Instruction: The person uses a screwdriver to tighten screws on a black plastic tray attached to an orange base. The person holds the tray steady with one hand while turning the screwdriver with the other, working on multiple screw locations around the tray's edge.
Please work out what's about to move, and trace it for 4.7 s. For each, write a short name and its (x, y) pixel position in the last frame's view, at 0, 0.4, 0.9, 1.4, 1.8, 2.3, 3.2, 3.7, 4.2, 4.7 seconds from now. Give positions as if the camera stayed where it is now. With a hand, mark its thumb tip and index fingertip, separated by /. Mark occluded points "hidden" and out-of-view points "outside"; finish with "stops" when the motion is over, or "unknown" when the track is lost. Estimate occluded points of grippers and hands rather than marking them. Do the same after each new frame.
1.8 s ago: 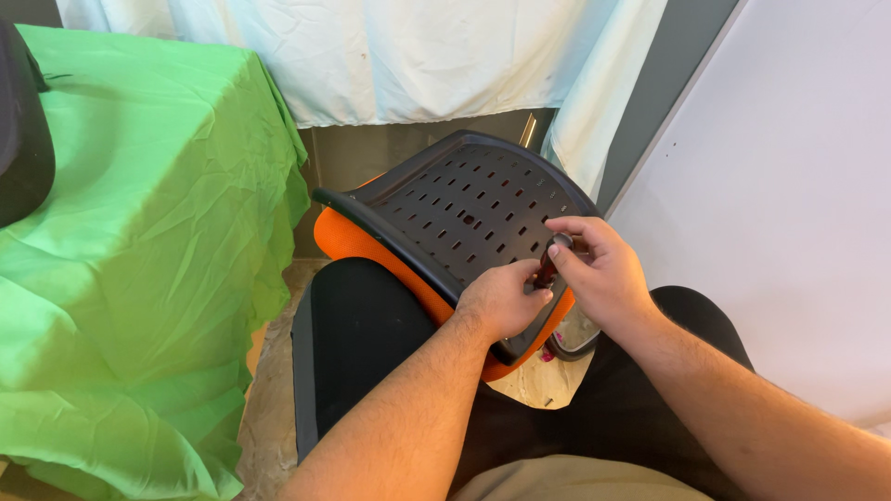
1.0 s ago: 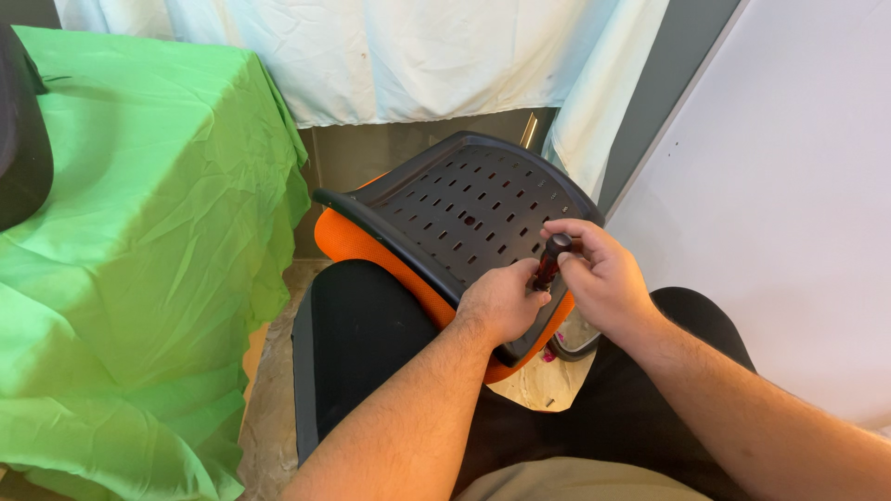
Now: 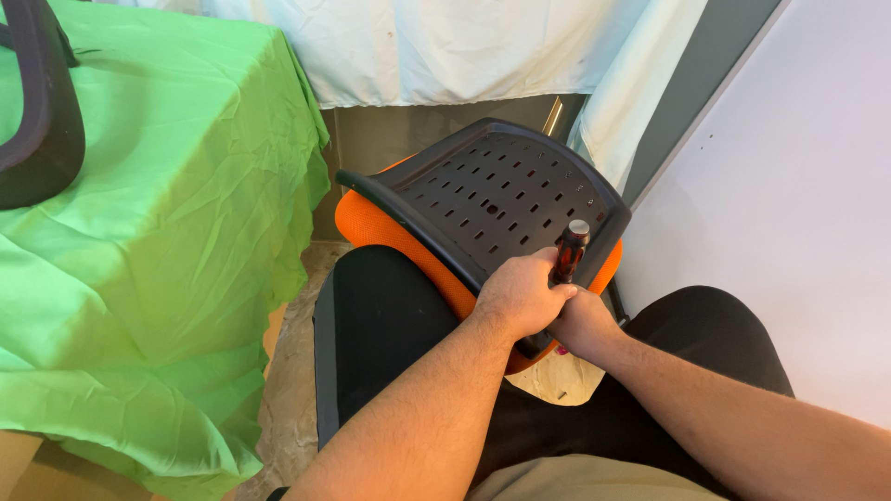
red and black screwdriver: (568, 256) (568, 260) (560, 261) (530, 235) (542, 239) (507, 236) (520, 252) (522, 245) (454, 248) (425, 264)
black perforated plastic tray: (491, 213) (491, 213) (492, 212) (493, 210) (488, 204) (491, 193) (489, 201) (493, 202) (489, 209) (513, 217)
orange swivel chair seat: (409, 252) (409, 252) (409, 252) (417, 247) (437, 262) (437, 263) (544, 292) (449, 298) (499, 315) (483, 326)
left hand: (575, 289)/(561, 275) (578, 293)/(559, 276) (576, 289)/(560, 274) (554, 253)/(539, 250) (573, 256)/(563, 247) (530, 229)/(513, 217) (540, 240)/(525, 227) (550, 245)/(536, 229) (475, 238)/(457, 228) (442, 259)/(427, 253)
right hand: (542, 317)/(548, 313) (544, 316)/(551, 320) (545, 313)/(549, 313) (557, 304)/(549, 294) (571, 294)/(567, 283) (571, 256)/(572, 248) (583, 246)/(581, 243) (561, 271)/(543, 249) (513, 273)/(498, 262) (490, 284)/(475, 272)

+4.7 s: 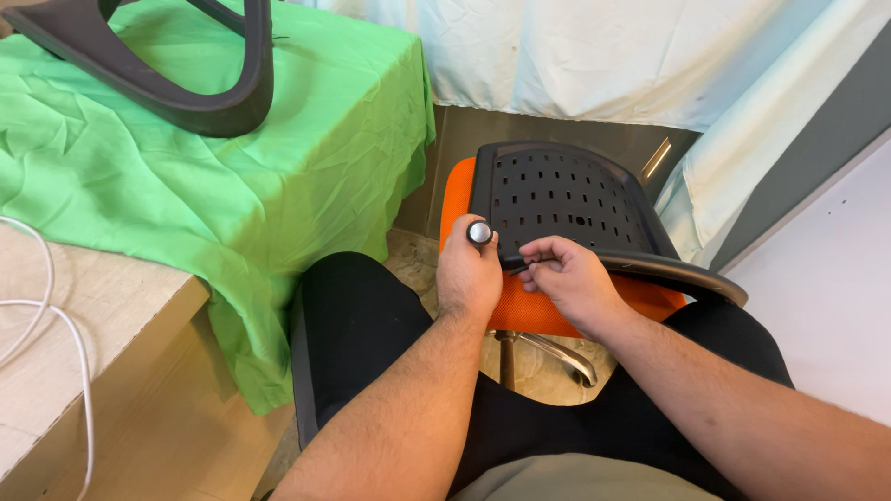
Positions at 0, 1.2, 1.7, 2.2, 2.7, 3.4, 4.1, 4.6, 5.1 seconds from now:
red and black screwdriver: (479, 235) (603, 266) (618, 270) (620, 277) (621, 284) (626, 286) (624, 288) stops
black perforated plastic tray: (565, 212) (542, 209) stops
orange swivel chair seat: (518, 306) (489, 226) (491, 204) (490, 185) stops
left hand: (494, 233)/(482, 227) (583, 271)/(586, 252) (590, 287)/(589, 273) (586, 268)/(591, 266) (549, 282)/(555, 277) (554, 303)/(559, 294) (547, 298)/(549, 287) (583, 282)/(581, 276) (578, 291)/(574, 279)
right hand: (532, 268)/(521, 255) (613, 267)/(616, 264) (598, 274)/(603, 266) (605, 281)/(602, 270) (621, 280)/(612, 278) (627, 282)/(616, 277) (626, 287)/(615, 280) (618, 287)/(609, 277) (623, 285)/(607, 280)

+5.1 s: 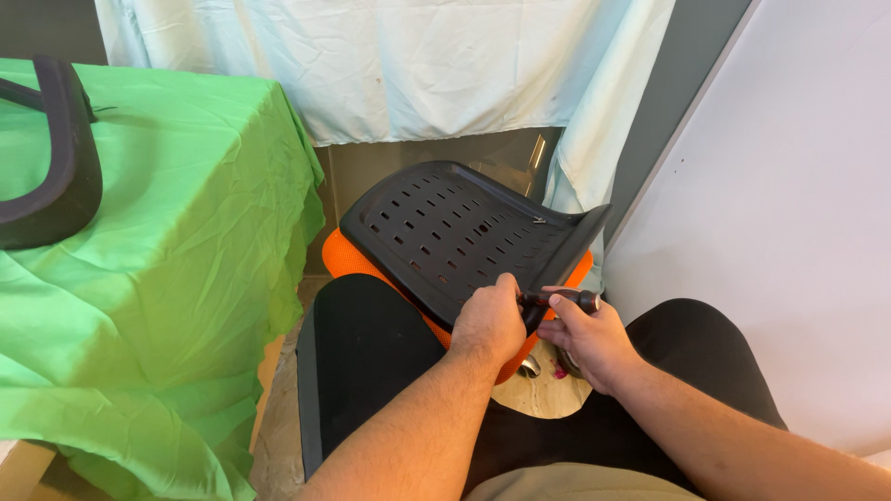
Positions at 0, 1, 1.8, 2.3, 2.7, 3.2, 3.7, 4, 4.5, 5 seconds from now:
red and black screwdriver: (554, 299) (559, 281) (579, 219) (566, 217) (565, 214) (561, 216) (546, 220) stops
left hand: (518, 314)/(511, 302) (522, 304)/(513, 297) (527, 303)/(520, 295) (523, 300)/(524, 296) (520, 296)/(526, 293) (524, 300)/(517, 295) (526, 305)/(519, 300) (521, 300)/(521, 295) (526, 301)/(525, 301) (528, 305)/(527, 305)
right hand: (557, 296)/(542, 293) (549, 278)/(552, 268) (580, 219)/(607, 168) (564, 218)/(584, 165) (559, 216)/(580, 160) (554, 218)/(574, 165) (556, 205)/(552, 160) (553, 207)/(548, 163) (560, 194)/(543, 159) (559, 193)/(549, 163)

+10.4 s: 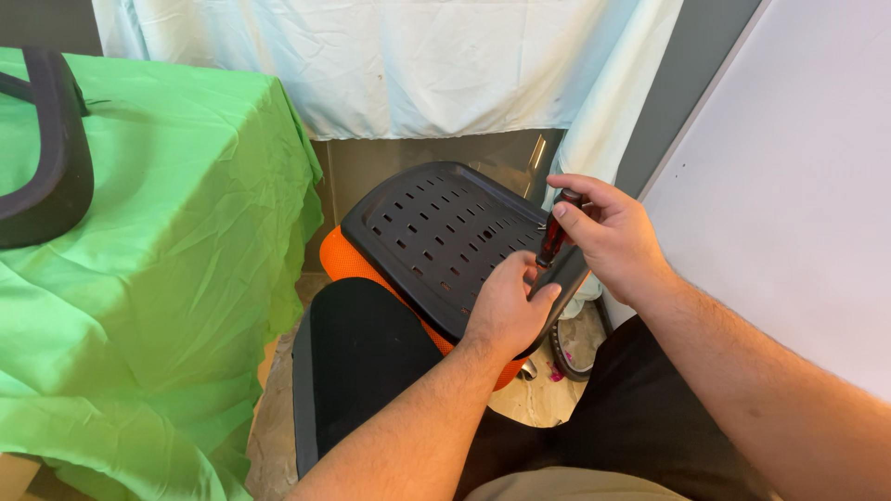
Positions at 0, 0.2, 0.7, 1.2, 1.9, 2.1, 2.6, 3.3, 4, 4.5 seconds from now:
left hand: (554, 291)/(540, 272) (561, 261)/(552, 250) (564, 251)/(552, 246) (566, 246)/(550, 240) (554, 244)/(560, 243) (560, 247)/(559, 248) (567, 247)/(554, 245) (559, 243)/(565, 256) (565, 247)/(564, 250) (566, 248)/(557, 248)
right hand: (560, 206)/(549, 182) (573, 202)/(555, 179) (589, 200)/(569, 191) (578, 201)/(564, 200) (586, 204)/(553, 201) (578, 203)/(558, 200) (576, 204)/(561, 201) (590, 205)/(556, 208) (584, 210)/(564, 206) (577, 213)/(566, 204)

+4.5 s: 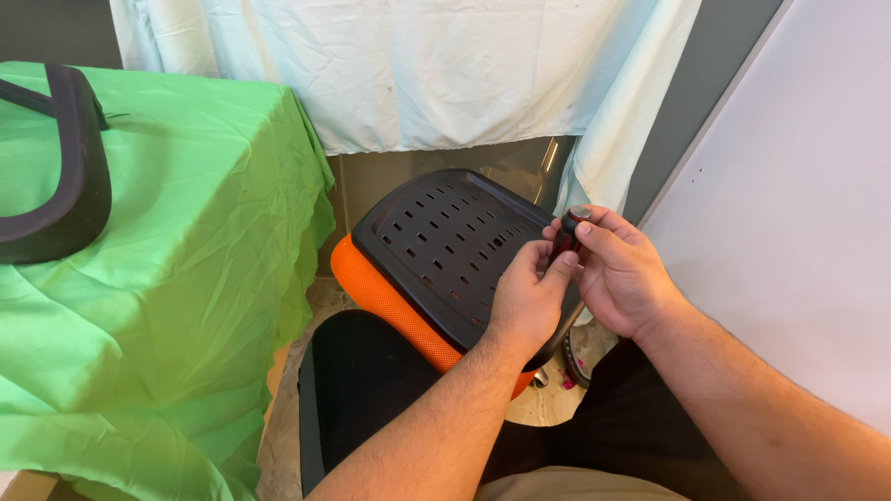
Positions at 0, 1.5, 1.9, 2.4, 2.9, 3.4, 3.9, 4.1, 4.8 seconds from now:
red and black screwdriver: (565, 241) (572, 244) (566, 253) (560, 254) (553, 263) (550, 264) (551, 261) (554, 264) (564, 250)
left hand: (571, 254)/(563, 253) (559, 257)/(568, 260) (533, 340)/(528, 325) (536, 337)/(527, 330) (535, 329)/(533, 324) (534, 334)/(524, 326) (532, 331)/(525, 327) (528, 333)/(530, 330) (579, 266)/(569, 253)
right hand: (582, 219)/(571, 210) (581, 231)/(565, 199) (588, 237)/(566, 184) (573, 239)/(558, 193) (557, 251)/(559, 204) (557, 250)/(552, 204) (565, 246)/(555, 197) (558, 251)/(557, 206) (591, 216)/(562, 207)

